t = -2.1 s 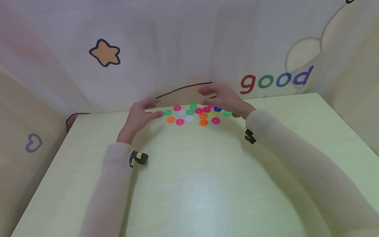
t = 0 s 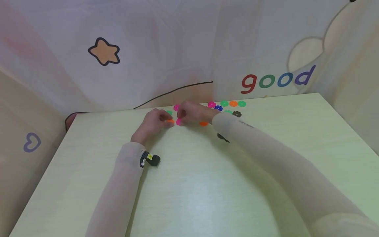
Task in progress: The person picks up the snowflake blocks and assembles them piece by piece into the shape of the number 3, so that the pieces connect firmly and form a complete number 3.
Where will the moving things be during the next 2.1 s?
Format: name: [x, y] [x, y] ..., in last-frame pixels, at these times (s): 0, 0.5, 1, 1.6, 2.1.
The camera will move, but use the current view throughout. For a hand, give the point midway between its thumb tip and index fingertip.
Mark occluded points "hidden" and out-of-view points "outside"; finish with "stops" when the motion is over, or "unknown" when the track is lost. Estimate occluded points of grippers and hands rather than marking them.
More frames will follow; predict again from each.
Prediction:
orange snowflake block: [170, 122] [170, 122] [170, 122] [177, 121] [178, 119]
pink snowflake block: [179, 122] [180, 121] [183, 115] [190, 112] [190, 113]
right hand: [181, 121] [182, 120] [187, 114] [195, 113] [195, 113]

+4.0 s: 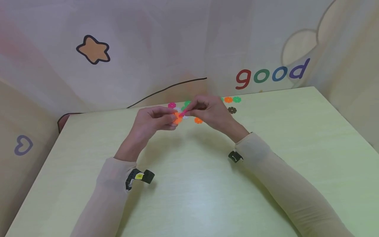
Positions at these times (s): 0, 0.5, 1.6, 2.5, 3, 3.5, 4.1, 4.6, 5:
pink snowflake block: [183, 114] [180, 114] [172, 110] [172, 108] [171, 107] [172, 107] hidden hidden hidden
orange snowflake block: [198, 120] [198, 120] [198, 120] [190, 112] [186, 110] [184, 111] [183, 112] [181, 116] [179, 118]
left hand: [178, 116] [179, 119] [172, 113] [174, 113] [173, 111] [175, 111] [176, 112] [175, 111] [173, 110]
right hand: [188, 114] [186, 112] [198, 120] [194, 114] [191, 113] [190, 115] [189, 116] [186, 121] [190, 117]

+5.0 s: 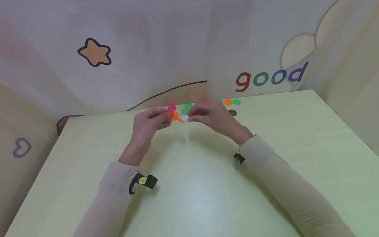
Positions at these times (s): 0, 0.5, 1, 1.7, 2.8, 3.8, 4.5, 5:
orange snowflake block: [174, 117] [176, 118] [178, 120] [181, 122] [183, 123] [184, 124] [186, 127] [183, 131]
pink snowflake block: hidden [174, 113] [176, 113] [181, 114] [186, 116] [185, 117] [186, 120] [183, 124]
orange snowflake block: [180, 120] [182, 123] [183, 125] [185, 129] [186, 132] [185, 132] [192, 132] [189, 135]
orange snowflake block: hidden [199, 116] [198, 116] [197, 107] [191, 107] [189, 110] [186, 113] [182, 117]
left hand: [174, 113] [175, 114] [178, 116] [181, 118] [184, 119] [184, 120] [184, 119] [181, 117]
right hand: [191, 119] [197, 112] [198, 117] [198, 106] [194, 106] [191, 109] [190, 112] [188, 114]

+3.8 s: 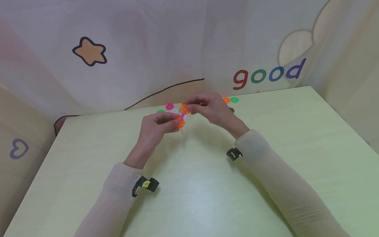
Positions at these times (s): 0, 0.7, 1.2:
pink snowflake block: [182, 116] [183, 119] [180, 123]
orange snowflake block: [185, 109] [183, 111] [179, 116]

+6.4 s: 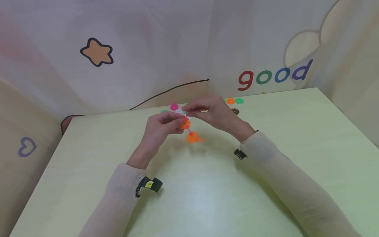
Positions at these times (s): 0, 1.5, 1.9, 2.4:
pink snowflake block: hidden [196, 110] [197, 109] [195, 101]
right hand: [189, 114] [197, 112] [198, 109] [198, 102]

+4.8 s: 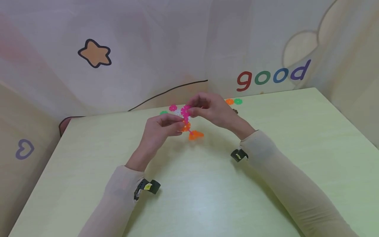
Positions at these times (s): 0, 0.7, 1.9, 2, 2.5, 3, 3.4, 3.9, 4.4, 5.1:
orange snowflake block: [194, 135] [197, 135] [196, 136] [195, 136] [195, 136] [195, 136] [194, 140] [195, 140] [195, 144] [196, 146]
pink snowflake block: [190, 131] [192, 133] [190, 133] [190, 133] [190, 134] [189, 134] [189, 137] [189, 137] [189, 140] [189, 141]
orange snowflake block: [200, 134] [204, 133] [204, 134] [203, 134] [204, 133] [203, 135] [203, 139] [203, 140] [204, 144] [205, 146]
orange snowflake block: [186, 126] [185, 130] [183, 130] [183, 130] [184, 130] [183, 130] [182, 132] [183, 132] [182, 134] [183, 135]
pink snowflake block: [186, 118] [183, 124] [181, 123] [181, 123] [181, 124] stops
pink snowflake block: [185, 111] [181, 118] [178, 116] [178, 116] [179, 117] stops
pink snowflake block: hidden hidden [204, 109] [204, 110] [204, 110] [198, 105] [189, 104] [188, 107] stops
left hand: [185, 121] [181, 117] stops
right hand: [190, 111] [187, 111] [205, 110] [205, 110] [205, 112] [199, 109] [191, 107] [192, 108] [192, 109] [191, 111]

